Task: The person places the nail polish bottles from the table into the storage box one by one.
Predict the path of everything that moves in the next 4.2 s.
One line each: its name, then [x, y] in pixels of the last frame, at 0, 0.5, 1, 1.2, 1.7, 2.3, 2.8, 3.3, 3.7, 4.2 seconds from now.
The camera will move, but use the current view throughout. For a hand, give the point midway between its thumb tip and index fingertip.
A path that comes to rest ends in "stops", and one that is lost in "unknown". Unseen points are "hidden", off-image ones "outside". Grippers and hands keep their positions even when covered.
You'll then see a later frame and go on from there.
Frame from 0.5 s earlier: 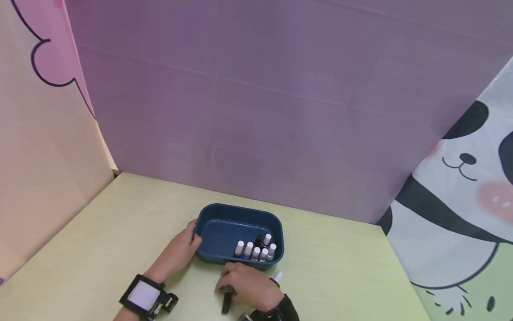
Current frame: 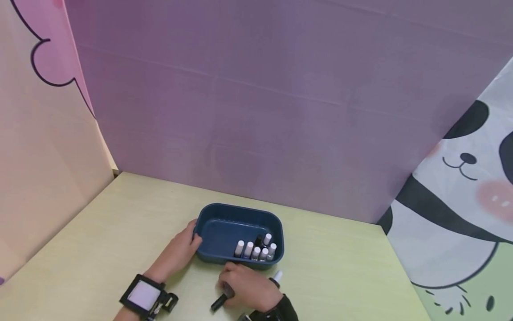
gray-brown nail polish bottle with black cap: [224, 297] [227, 288] [225, 286] [225, 284] [227, 283] [230, 285] [230, 286] [234, 280] [236, 276] [238, 270]
right hand: [225, 298] [227, 293] [225, 292] [226, 292] [226, 290] [228, 289] [227, 285] [231, 278] [235, 275] [238, 269]

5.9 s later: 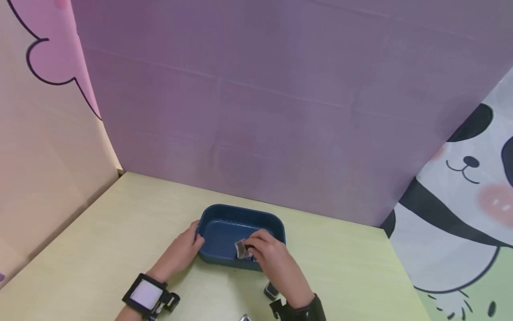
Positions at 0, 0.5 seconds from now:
gray-brown nail polish bottle with black cap: [243, 249] [245, 231]
right hand: [248, 248] [251, 231]

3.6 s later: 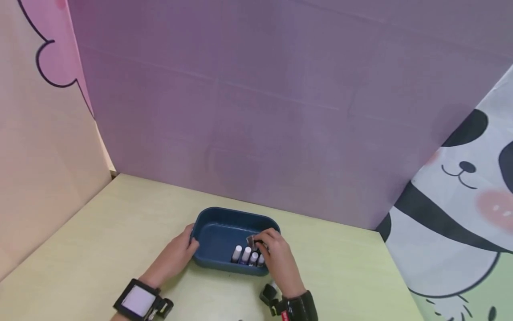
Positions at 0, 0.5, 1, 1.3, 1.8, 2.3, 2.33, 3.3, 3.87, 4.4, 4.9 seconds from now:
right hand: [256, 242] [254, 244] [253, 244] [253, 244] [254, 245] [254, 244] [254, 244] [271, 250] [273, 261] [281, 264] [276, 273]

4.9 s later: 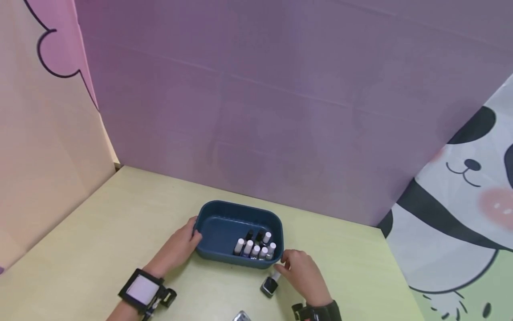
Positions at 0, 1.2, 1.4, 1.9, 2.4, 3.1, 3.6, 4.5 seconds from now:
black nail polish bottle with white cap: [271, 284] [271, 284] [271, 285] [281, 288] [283, 288] [289, 280] [295, 269] [296, 248]
right hand: [279, 267] [273, 274] [272, 274] [277, 274] [276, 274] [282, 267] [293, 260] [299, 246]

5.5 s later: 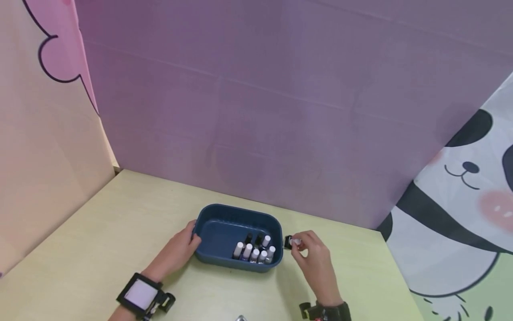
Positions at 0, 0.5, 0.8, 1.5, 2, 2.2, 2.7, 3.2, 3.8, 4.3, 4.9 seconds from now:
black nail polish bottle with white cap: [292, 242] [287, 241] [284, 240] [276, 244] [275, 244] [275, 244] [274, 244] stops
right hand: [294, 242] [290, 242] [288, 242] [280, 245] [278, 245] [278, 244] [277, 244] [276, 242] [276, 241] [274, 240] [279, 235]

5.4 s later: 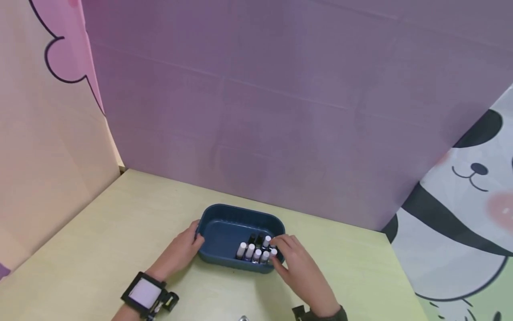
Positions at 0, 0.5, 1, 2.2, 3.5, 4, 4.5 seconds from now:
silver nail polish bottle: [244, 318] [244, 318] [244, 318] outside [239, 308] [240, 302] [238, 299]
right hand: [271, 251] [255, 264] [246, 285] [242, 313] [243, 313] [250, 304] [246, 300]

